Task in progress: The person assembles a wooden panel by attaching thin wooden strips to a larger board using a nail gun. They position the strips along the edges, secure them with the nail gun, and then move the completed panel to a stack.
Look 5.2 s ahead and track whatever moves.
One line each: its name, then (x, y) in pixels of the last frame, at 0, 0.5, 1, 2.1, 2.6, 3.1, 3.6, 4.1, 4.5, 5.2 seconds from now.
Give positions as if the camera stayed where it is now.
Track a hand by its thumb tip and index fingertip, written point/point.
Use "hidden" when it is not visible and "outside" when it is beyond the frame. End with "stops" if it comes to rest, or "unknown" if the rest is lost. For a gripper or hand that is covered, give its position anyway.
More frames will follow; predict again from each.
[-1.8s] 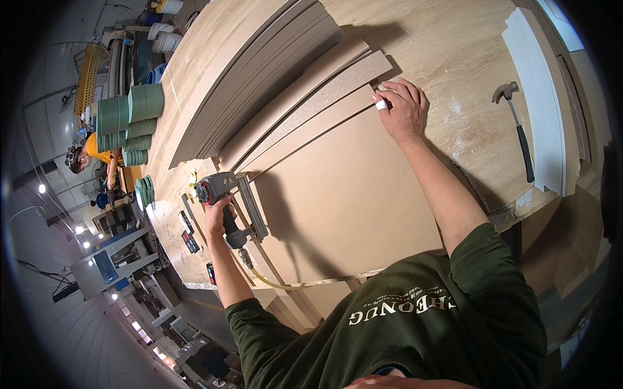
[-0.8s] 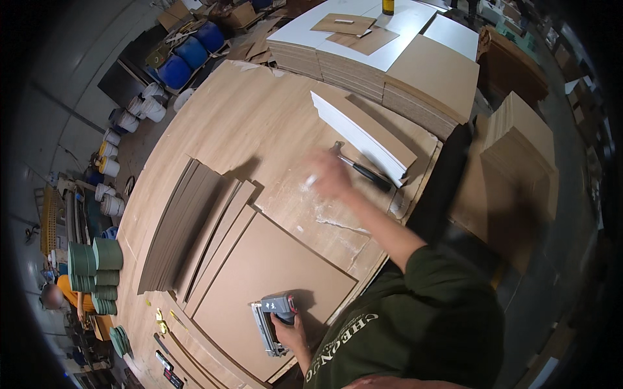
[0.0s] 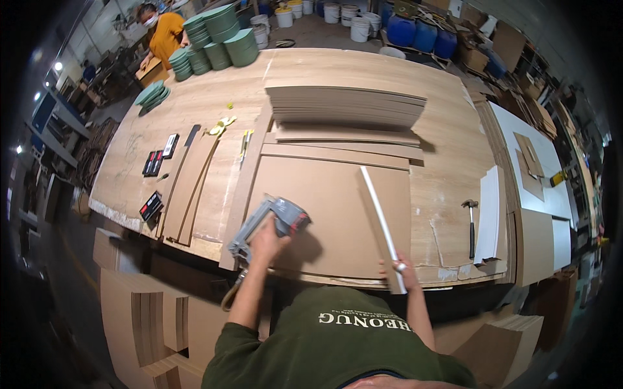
grey pneumatic nail gun: (273, 224) (209, 223) (209, 223) (200, 218) (222, 171) (238, 154) stops
thin wooden strip with white edge: (380, 226) (274, 212) (263, 201) (255, 200) (258, 197) (256, 195) (256, 195) (255, 196) hidden hidden
left hand: (288, 238)/(270, 215) (257, 251)/(243, 224) (261, 264)/(262, 240) (214, 226)/(196, 208) (224, 171)/(223, 170) (241, 152)/(242, 153) stops
right hand: (393, 261)/(390, 247) (284, 240)/(290, 226) (266, 229)/(276, 205) (257, 228)/(268, 202) stops

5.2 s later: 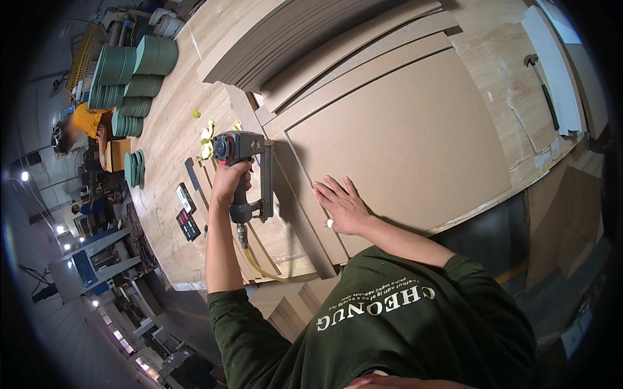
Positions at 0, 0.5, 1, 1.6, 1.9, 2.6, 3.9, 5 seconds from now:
grey pneumatic nail gun: (245, 166) (249, 161) (246, 163) (245, 172) (254, 218) (270, 212) (293, 252) (265, 213)
left hand: (248, 165)/(250, 163) (252, 162)/(252, 162) (254, 162)/(253, 162) (250, 171)/(248, 172) (260, 220)/(258, 218) (277, 214)/(275, 215) (302, 258)/(298, 256) (250, 229)/(237, 233)

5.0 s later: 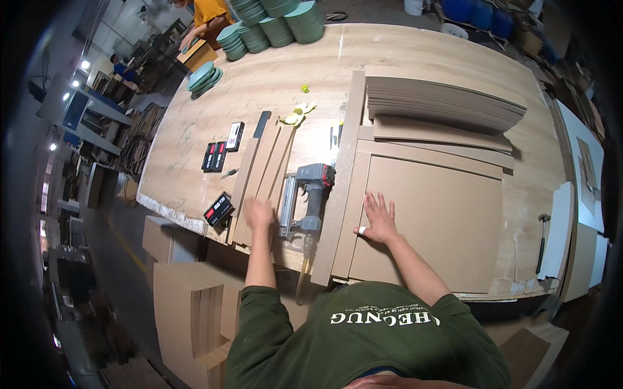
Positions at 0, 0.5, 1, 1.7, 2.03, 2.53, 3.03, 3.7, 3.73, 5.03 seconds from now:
grey pneumatic nail gun: (308, 197) (308, 197) (308, 197) (308, 197) (308, 197) (308, 197) (308, 197) (308, 197) (308, 197) (313, 280)
long thin wooden strip: (274, 175) (271, 185) (427, 264) (417, 282) (420, 282) (418, 283) (417, 283) (419, 282) (417, 282) (427, 279)
left hand: (270, 202)/(255, 197) (275, 220)/(262, 217) (397, 268)/(391, 256) (350, 275)/(356, 257) (351, 274)/(356, 259) (351, 274)/(356, 259) (351, 276)/(355, 260) (345, 276)/(353, 260) (344, 276)/(353, 261) (308, 296)/(306, 285)
right hand: (356, 231)/(367, 195) (358, 226)/(368, 195) (402, 266)/(409, 249) (381, 280)/(388, 265) (382, 281)/(388, 268) (379, 279)/(387, 266) (376, 279)/(386, 268) (372, 281)/(378, 266) stops

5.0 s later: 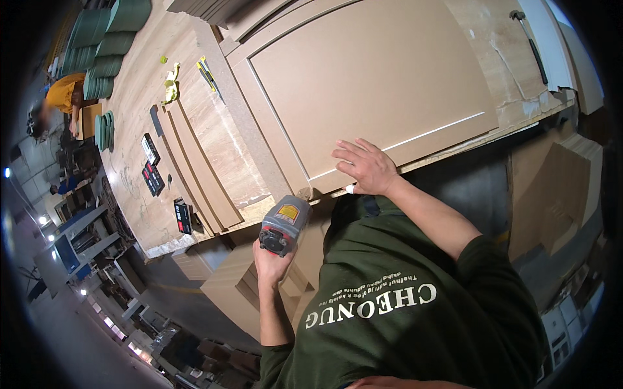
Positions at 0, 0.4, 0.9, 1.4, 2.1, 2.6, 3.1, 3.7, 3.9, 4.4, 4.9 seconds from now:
grey pneumatic nail gun: (285, 224) (293, 215) (290, 212) (273, 218) (274, 223) (384, 244) (513, 195) (547, 157) (546, 148) (546, 140) (536, 141)
long thin wooden strip: (404, 154) (404, 152) (405, 152) (404, 152) (404, 155) (426, 156) (462, 146) (452, 147) (452, 146) (454, 145) (448, 145)
left hand: (292, 242)/(284, 232) (296, 233)/(286, 223) (293, 231)/(284, 225) (278, 234)/(270, 225) (279, 234)/(269, 223) (372, 243)/(347, 227) (459, 215)/(440, 194) (476, 184)/(464, 170) (471, 176)/(458, 163) (468, 169)/(453, 156) (455, 172)/(439, 160)
right hand: (354, 185)/(344, 168) (354, 183)/(343, 169) (353, 183)/(342, 168) (352, 184)/(341, 168) (346, 186)/(337, 166) (425, 153)/(416, 131) (475, 136)/(474, 113) (473, 133)/(472, 114) (474, 129)/(472, 115) (476, 121)/(472, 116) (473, 131)/(471, 116)

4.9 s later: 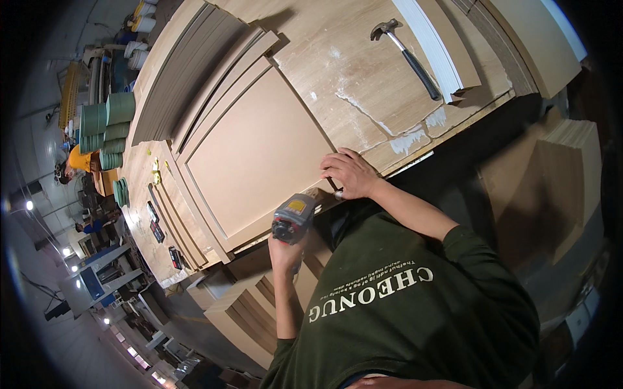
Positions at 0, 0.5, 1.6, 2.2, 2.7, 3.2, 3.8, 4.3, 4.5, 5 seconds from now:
grey pneumatic nail gun: (294, 217) (274, 234) (257, 246) (242, 258) (239, 257) (192, 225) (195, 234) stops
left hand: (304, 231)/(294, 223) (283, 242)/(279, 241) (267, 253)/(266, 254) (251, 262)/(250, 262) (245, 265)/(241, 260) (203, 225)/(198, 223) (246, 199)/(228, 191) (301, 182)/(284, 166) (346, 157)/(334, 135) (460, 72)/(422, 40)
right hand: (338, 188)/(326, 177) (340, 190)/(326, 176) (340, 189)/(328, 175) (346, 189)/(333, 173) (348, 187)/(334, 172) (330, 187)/(325, 162) (157, 385)/outside unknown

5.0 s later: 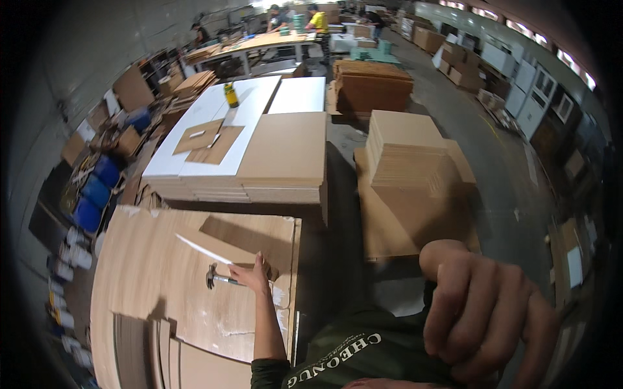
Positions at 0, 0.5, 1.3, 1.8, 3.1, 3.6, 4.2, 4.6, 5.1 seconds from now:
thin wooden strip with white edge: (219, 249) (209, 280) (224, 365) (221, 370) (225, 375) (226, 374) (224, 373) (223, 371) (227, 369)
left hand: (253, 260)/(222, 267) (245, 299)/(216, 298) (286, 370)/(259, 378) (277, 372)/(251, 379) (201, 359)/(193, 370) (190, 356)/(184, 366) stops

